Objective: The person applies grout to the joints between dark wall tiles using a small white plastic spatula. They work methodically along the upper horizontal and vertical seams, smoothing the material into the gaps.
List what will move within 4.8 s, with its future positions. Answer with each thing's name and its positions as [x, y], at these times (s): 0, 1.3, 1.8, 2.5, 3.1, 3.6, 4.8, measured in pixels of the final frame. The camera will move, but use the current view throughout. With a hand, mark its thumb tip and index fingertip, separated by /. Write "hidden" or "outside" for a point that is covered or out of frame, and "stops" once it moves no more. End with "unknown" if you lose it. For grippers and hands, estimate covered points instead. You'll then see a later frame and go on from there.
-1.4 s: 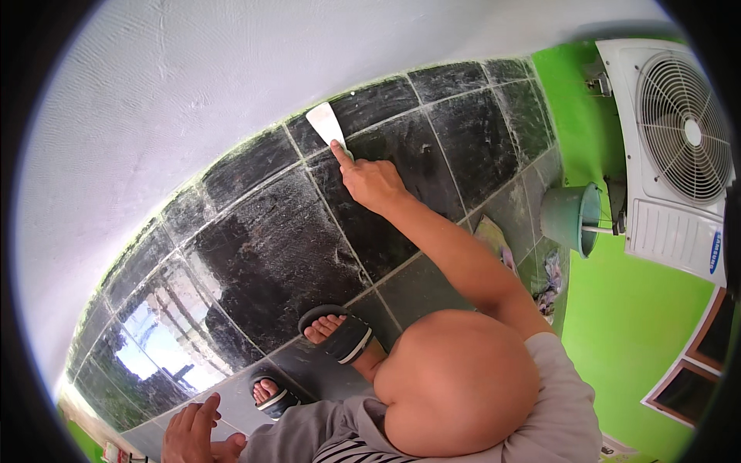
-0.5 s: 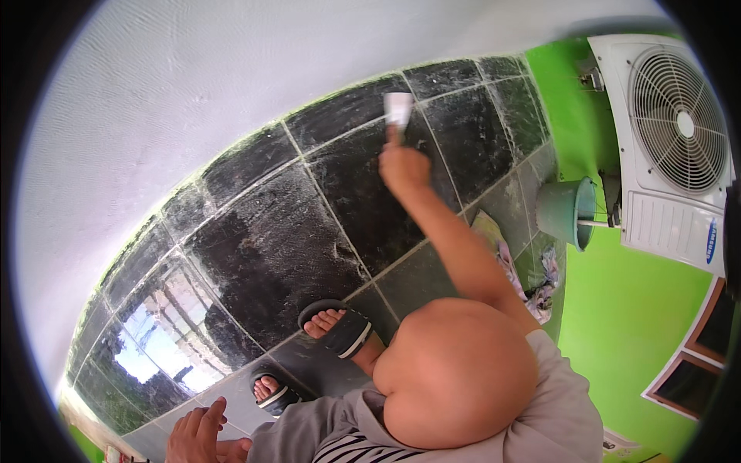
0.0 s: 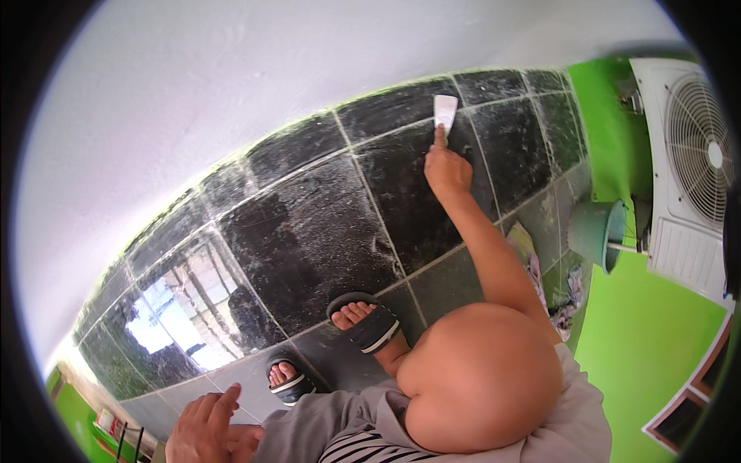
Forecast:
putty knife with green handle: [443, 125] [305, 157] [320, 149] [257, 210] [296, 165] [247, 220] [182, 250]
left hand: [250, 429]/[234, 385] [325, 421]/[293, 389] [245, 395]/[228, 374] [135, 409]/[118, 368] outside outside outside
right hand: [419, 155]/[432, 125] [322, 188]/[308, 157] [333, 185]/[324, 151] [292, 244]/[273, 210] [302, 201]/[305, 163] [238, 260]/[239, 225] [196, 281]/[188, 250]

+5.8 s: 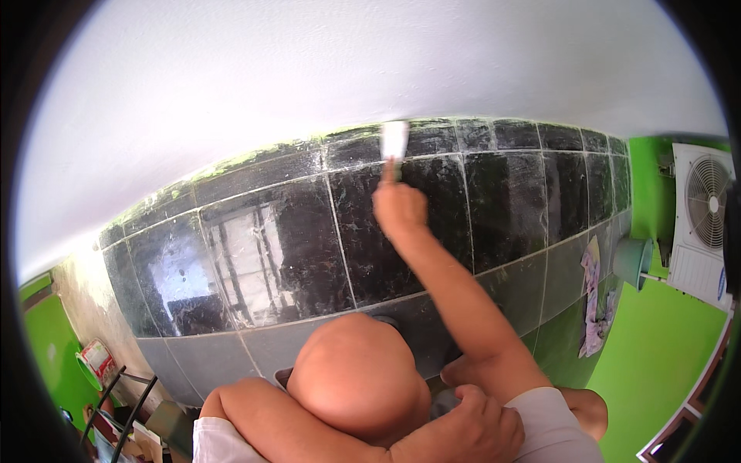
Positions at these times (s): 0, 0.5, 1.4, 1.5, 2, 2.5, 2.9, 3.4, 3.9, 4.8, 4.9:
putty knife with green handle: [394, 154] [340, 169] [319, 168] [339, 165] [247, 197] [294, 171] [315, 171] [309, 191] [307, 192] [337, 206] [329, 204]
left hand: [496, 444]/[491, 425] [498, 444]/[493, 425] [493, 442]/[489, 422] [495, 442]/[492, 422] [496, 444]/[496, 422] [498, 440]/[499, 413] [497, 438]/[498, 412] [494, 444]/[493, 421] [496, 443]/[495, 421] [491, 451]/[489, 429] [491, 450]/[488, 428]
right hand: [385, 192]/[403, 159] [342, 213]/[352, 174] [316, 207]/[326, 170] [321, 204]/[337, 170] [263, 217]/[255, 193] [300, 200]/[297, 175] [325, 201]/[322, 176] [308, 235]/[316, 195] [312, 238]/[313, 199] [329, 229]/[331, 202] [331, 234]/[332, 207]

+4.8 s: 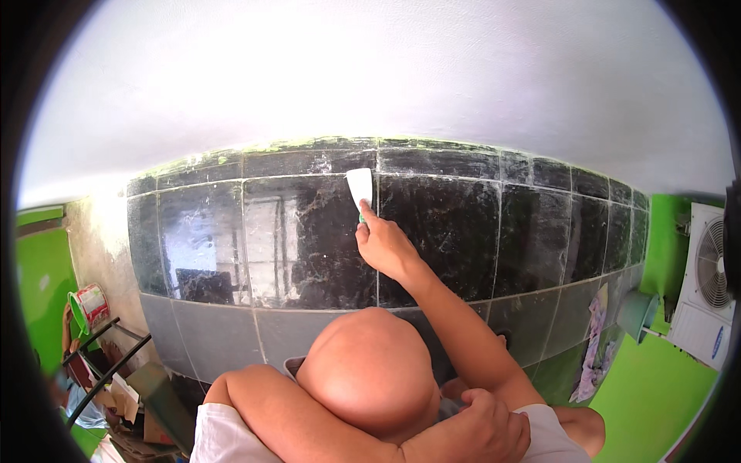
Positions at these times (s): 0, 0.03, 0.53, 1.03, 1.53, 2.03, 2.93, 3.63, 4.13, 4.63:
putty knife with green handle: [364, 199] [357, 196] [328, 174] [313, 202] [308, 216] [224, 226] [189, 206] [188, 231] [195, 244] [211, 297]
left hand: [497, 451]/[496, 429] [497, 450]/[495, 428] [503, 449]/[503, 426] [493, 450]/[501, 421] [309, 245]/[299, 243] [230, 249]/[218, 232] [186, 225]/[184, 217] [183, 249]/[182, 241] [192, 268]/[191, 255] [209, 323]/[205, 306]
right hand: [353, 220]/[358, 195] [354, 225]/[358, 200] [325, 207]/[332, 183] [312, 233]/[325, 203] [311, 272]/[318, 237] [353, 282]/[349, 257] [359, 302]/[354, 277] [352, 313]/[348, 290] [358, 314]/[353, 292] [370, 313]/[365, 291]

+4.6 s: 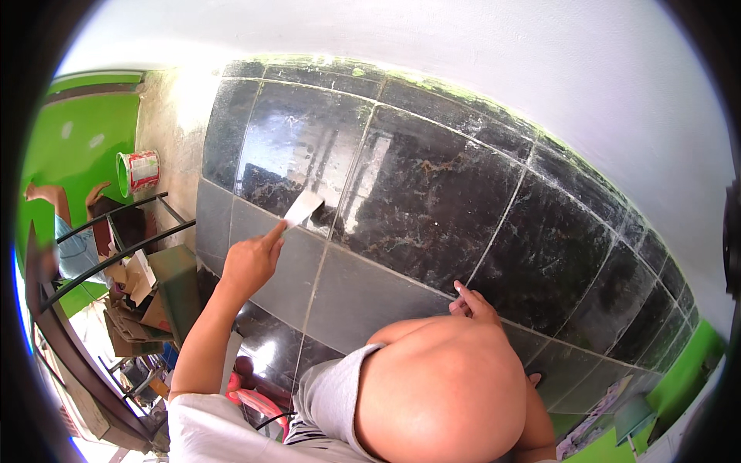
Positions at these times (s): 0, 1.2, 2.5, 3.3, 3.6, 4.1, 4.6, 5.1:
putty knife with green handle: [295, 216] [313, 212] [325, 186] [332, 148] [331, 147] [342, 138] [327, 157] [329, 113]
left hand: [280, 241]/[284, 222] [301, 242]/[302, 218] [312, 213]/[314, 193] [319, 171]/[320, 155] [318, 173]/[321, 155] [327, 156]/[332, 145] [314, 172]/[316, 160] [320, 138]/[318, 123]
right hand: [451, 305]/[456, 281] [434, 323]/[419, 302] [437, 309]/[401, 305] [450, 305]/[417, 300] [438, 303]/[408, 300] [439, 303]/[414, 299] [476, 313]/[421, 311] [576, 392]/[527, 315]

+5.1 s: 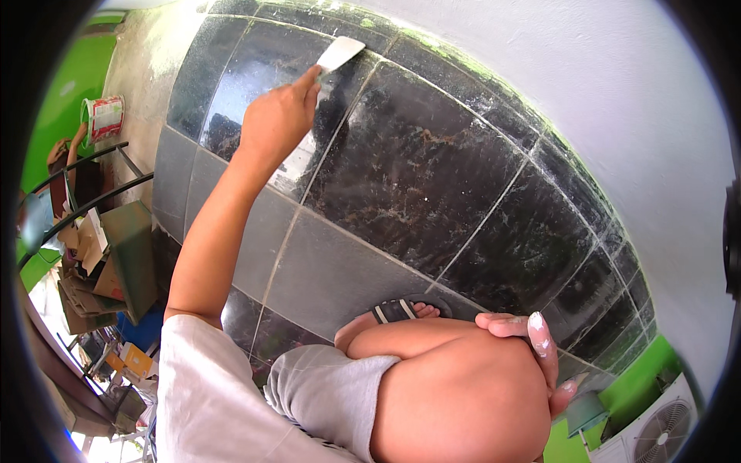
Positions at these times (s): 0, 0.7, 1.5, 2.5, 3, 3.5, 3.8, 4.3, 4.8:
putty knife with green handle: [329, 61] [339, 45] [333, 86] [380, 226] [308, 182] [260, 127] [264, 138] [362, 185] [416, 163]
left hand: [314, 88]/[314, 71] [326, 54]/[330, 47] [315, 107]/[317, 92] [352, 255]/[369, 227] [292, 218]/[299, 189] [253, 150]/[253, 137] [260, 169]/[257, 147] [378, 221]/[354, 190] [338, 215]/[334, 191]
right hand: [577, 397]/[542, 319] [574, 377]/[532, 315] [564, 389]/[527, 324] [558, 398]/[517, 327] [570, 390]/[529, 326] [562, 392]/[514, 321] [569, 392]/[523, 323] [387, 225]/[385, 216] [441, 204]/[445, 185]

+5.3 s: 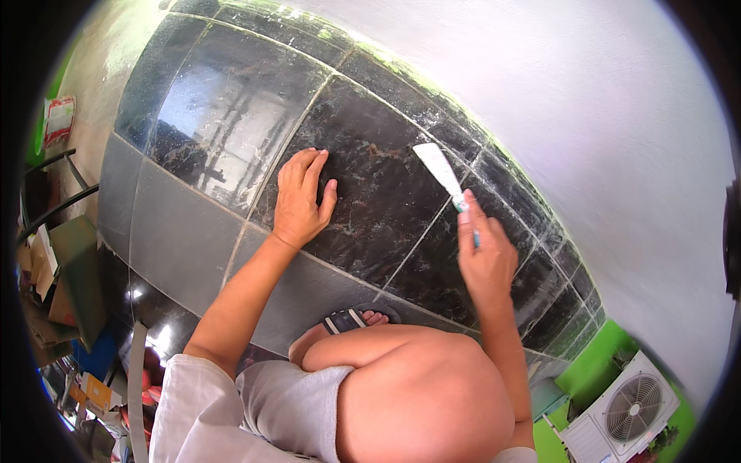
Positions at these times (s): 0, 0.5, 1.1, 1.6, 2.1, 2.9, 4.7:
putty knife with green handle: [449, 182] [433, 113] [436, 111] [385, 76] [395, 72] [485, 136] [454, 105]
right hand: [464, 220]/[470, 193] [460, 137]/[455, 119] [464, 130]/[457, 109] [409, 94]/[407, 78] [423, 91]/[422, 77] [507, 160]/[507, 143] [474, 123]/[473, 107]

